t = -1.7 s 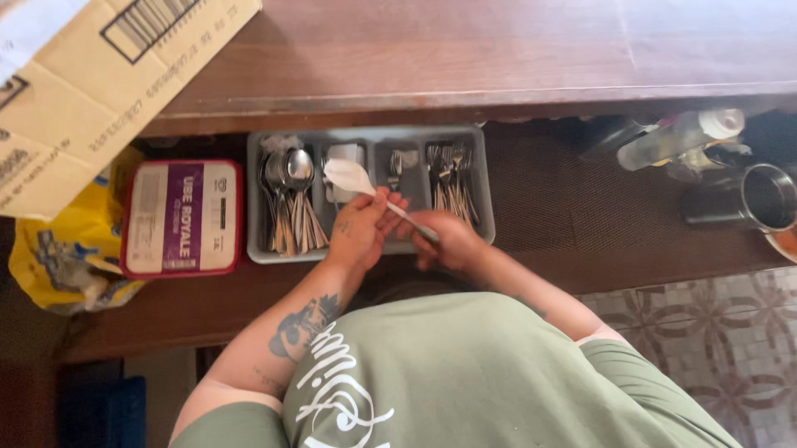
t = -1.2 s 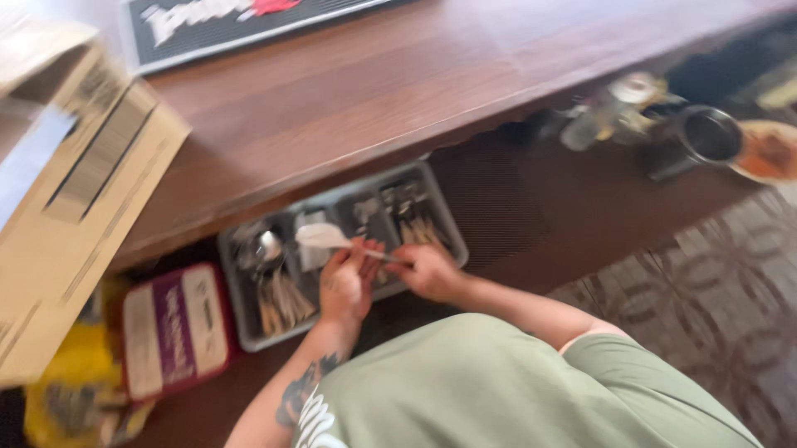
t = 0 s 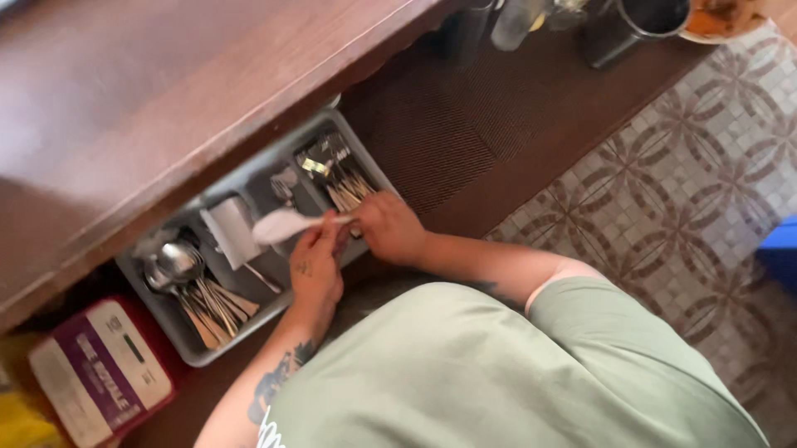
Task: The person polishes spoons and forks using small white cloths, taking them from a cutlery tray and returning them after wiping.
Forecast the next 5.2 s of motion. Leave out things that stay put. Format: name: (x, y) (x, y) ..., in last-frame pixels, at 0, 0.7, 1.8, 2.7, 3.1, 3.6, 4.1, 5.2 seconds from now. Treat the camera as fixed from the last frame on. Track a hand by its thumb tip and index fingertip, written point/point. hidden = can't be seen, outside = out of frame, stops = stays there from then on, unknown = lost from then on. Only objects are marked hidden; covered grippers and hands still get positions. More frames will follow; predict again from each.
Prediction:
spoon wrapped in white napkin: (309, 223) (418, 130) (415, 146) stops
metal fork: hidden hidden hidden (289, 245) (298, 242) (320, 228) (360, 194) (358, 192)
metal spoon: hidden hidden (188, 261) (284, 248) (295, 243) (315, 226) (356, 188) (352, 185)
small metal spoon: hidden hidden hidden (218, 278) (218, 278) (218, 278) (261, 268) (265, 258)
left hand: (330, 222)/(336, 215) (250, 268)/(233, 262) (207, 266)/(172, 247) (251, 231)/(244, 217) (272, 233)/(265, 216) (267, 233)/(256, 221) (244, 252)/(205, 240) (254, 278)/(243, 281)
right hand: (363, 225)/(359, 218) (434, 159)/(440, 150) (376, 189)/(378, 183) (314, 252)/(306, 242) (321, 257)/(316, 245) (340, 241)/(334, 239) (367, 208)/(366, 210) (366, 207)/(362, 208)

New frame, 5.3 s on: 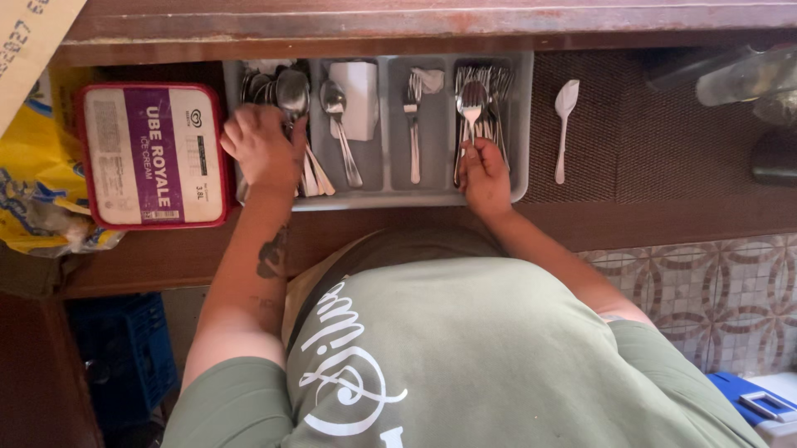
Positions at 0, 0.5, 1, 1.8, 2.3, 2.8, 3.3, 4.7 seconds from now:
metal fork: (472, 129) (470, 128) (470, 124) (469, 126) (468, 124) (467, 123) (469, 123) (457, 119)
metal spoon: (472, 121) (469, 120) (470, 117) (470, 118) (467, 116) (466, 115) (468, 116) (454, 117)
white paper napkin: (356, 100) (356, 100) (356, 100) (356, 100) (356, 100) (356, 100) (349, 89) (418, 122)
small metal spoon: (341, 129) (341, 129) (341, 129) (341, 138) (309, 117) (286, 124) (286, 124) hidden
large metal spoon: (296, 117) (309, 129) (296, 111) hidden hidden hidden hidden hidden
left hand: (301, 125)/(278, 119) (299, 116)/(279, 99) (302, 142)/(282, 77) (331, 98)/(326, 82) (270, 58)/(265, 45) (276, 85)/(263, 48) (358, 122)/(340, 92) (406, 172)/(420, 149)
right hand: (469, 149)/(462, 149) (468, 148)/(461, 147) (469, 148)/(461, 146) (460, 151)/(460, 148) (460, 148)/(461, 147) (458, 148)/(459, 145) (460, 149)/(460, 143) (442, 150)/(446, 147)

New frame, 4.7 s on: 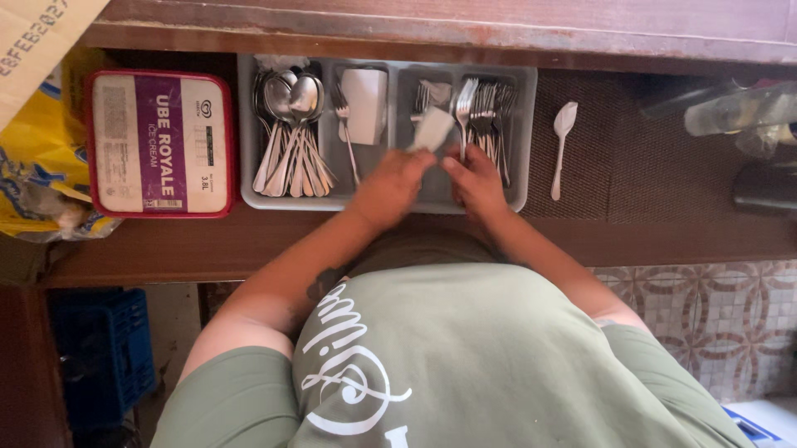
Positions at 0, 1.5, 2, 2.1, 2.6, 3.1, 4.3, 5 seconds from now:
metal fork: (463, 131) (446, 150) (448, 152) (446, 152) (439, 153) (383, 112) stops
metal spoon: (461, 128) (440, 146) (443, 148) (441, 149) (434, 149) (378, 110) stops
white paper napkin: (432, 129) (417, 186) (425, 189) (423, 193) (419, 191) (377, 151) (357, 145) (358, 147)
left hand: (414, 177)/(431, 155) (395, 200)/(394, 148) (411, 200)/(424, 180) (405, 198)/(417, 171) (392, 197)/(406, 163) (363, 154)/(371, 135) (317, 126)/(347, 115) (333, 162)/(349, 120)
right hand: (447, 159)/(450, 157) (423, 188)/(420, 181) (429, 192)/(429, 181) (429, 192)/(428, 180) (423, 190)/(424, 180) (378, 153)/(369, 133) (368, 144)/(367, 136) (370, 149)/(370, 140)

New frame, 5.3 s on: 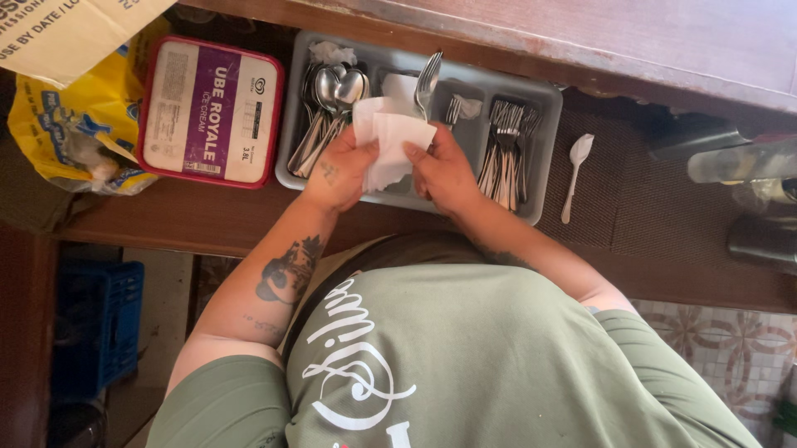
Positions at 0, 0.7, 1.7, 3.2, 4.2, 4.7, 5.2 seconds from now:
metal fork: (425, 109) (433, 123) (438, 120) (458, 132) (422, 168) (416, 165) (391, 144)
metal spoon: (421, 107) (429, 120) (436, 118) (456, 127) (421, 163) (414, 161) (390, 140)
white paper napkin: (390, 142) (392, 128) (406, 145) (380, 137) (395, 136) (400, 127) (368, 122)
left hand: (378, 142)/(389, 117) (375, 118)/(386, 99) (380, 161)/(402, 116) (369, 129)/(374, 108) (336, 97)/(388, 101) (327, 94)/(381, 93) (335, 109)/(361, 106)
right hand: (408, 143)/(411, 135) (418, 157)/(410, 152) (422, 152)/(414, 144) (462, 156)/(452, 151) (435, 184)/(424, 195) (429, 181)/(413, 187) (402, 158)/(384, 153)

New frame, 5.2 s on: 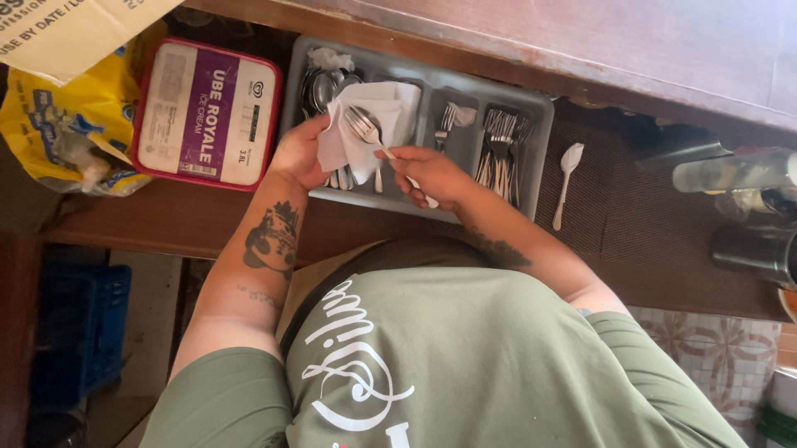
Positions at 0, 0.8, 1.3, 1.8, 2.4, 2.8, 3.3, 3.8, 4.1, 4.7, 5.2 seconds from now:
metal fork: (384, 149) (395, 183) (390, 183) (391, 188) (404, 184) (402, 184) (404, 183) (404, 188) (406, 188) (408, 186) (399, 184)
metal spoon: (382, 146) (394, 181) (390, 181) (391, 186) (402, 181) (400, 181) (403, 181) (404, 186) (406, 186) (408, 184) (399, 182)
white paper napkin: (361, 128) (390, 158) (391, 150) (379, 159) (398, 146) (382, 156) (389, 163) (401, 174) (409, 165) (410, 164) (397, 162)
left hand: (329, 114)/(354, 113) (396, 146)/(405, 124) (385, 145)/(384, 82) (379, 149)/(378, 80) (364, 140)/(348, 79) (346, 112)/(369, 102) (386, 156)/(396, 140) (375, 209)/(382, 189) (395, 180)/(394, 173) (387, 194)/(385, 174) (398, 134)/(404, 132)
right hand: (394, 163)/(376, 158) (406, 158)/(428, 134) (411, 171)/(405, 142) (402, 161)/(397, 134) (404, 131)/(413, 129) (400, 144)/(409, 133) (405, 143)/(413, 133) (405, 147)/(413, 134) (405, 151)/(413, 130) (406, 152)/(413, 131) (392, 168)/(401, 122)

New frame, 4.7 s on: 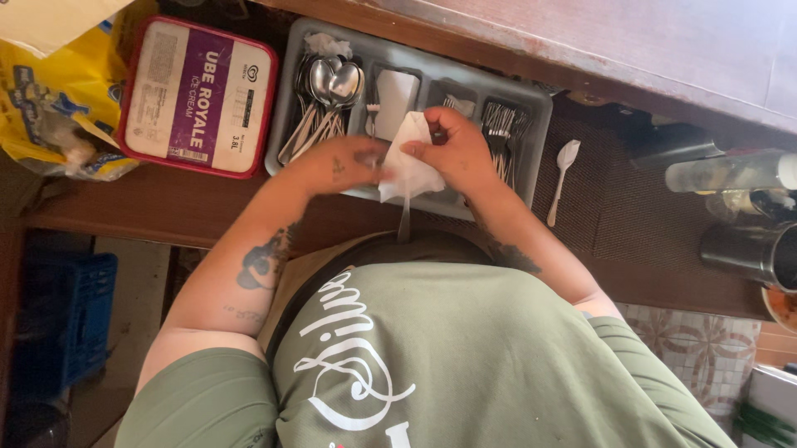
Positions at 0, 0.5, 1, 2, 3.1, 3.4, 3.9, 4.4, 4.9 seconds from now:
metal fork: (407, 182) (398, 179) (383, 142) (408, 150) (404, 118) (412, 129) (408, 134) (413, 136) (403, 133)
metal spoon: (407, 179) (398, 177) (381, 140) (406, 148) (402, 116) (409, 126) (405, 131) (410, 134) (400, 131)
white paper napkin: (410, 159) (397, 157) (366, 114) (391, 125) (386, 101) (391, 115) (385, 114) (389, 111) (373, 98)
left hand: (386, 189)/(385, 169) (400, 128)/(405, 127) (349, 87)/(357, 92) (383, 104)/(396, 114) (385, 96)/(392, 82) (384, 108)/(396, 89) (396, 121)/(408, 107) (403, 124)/(411, 120) (397, 122)/(406, 122)
right hand: (407, 147)/(414, 126) (392, 162)/(402, 116) (400, 161)/(397, 176) (418, 166)/(397, 121) (428, 149)/(426, 173) (435, 148)/(431, 166) (426, 172)/(426, 174) (438, 169)/(436, 192) (420, 169)/(416, 175)

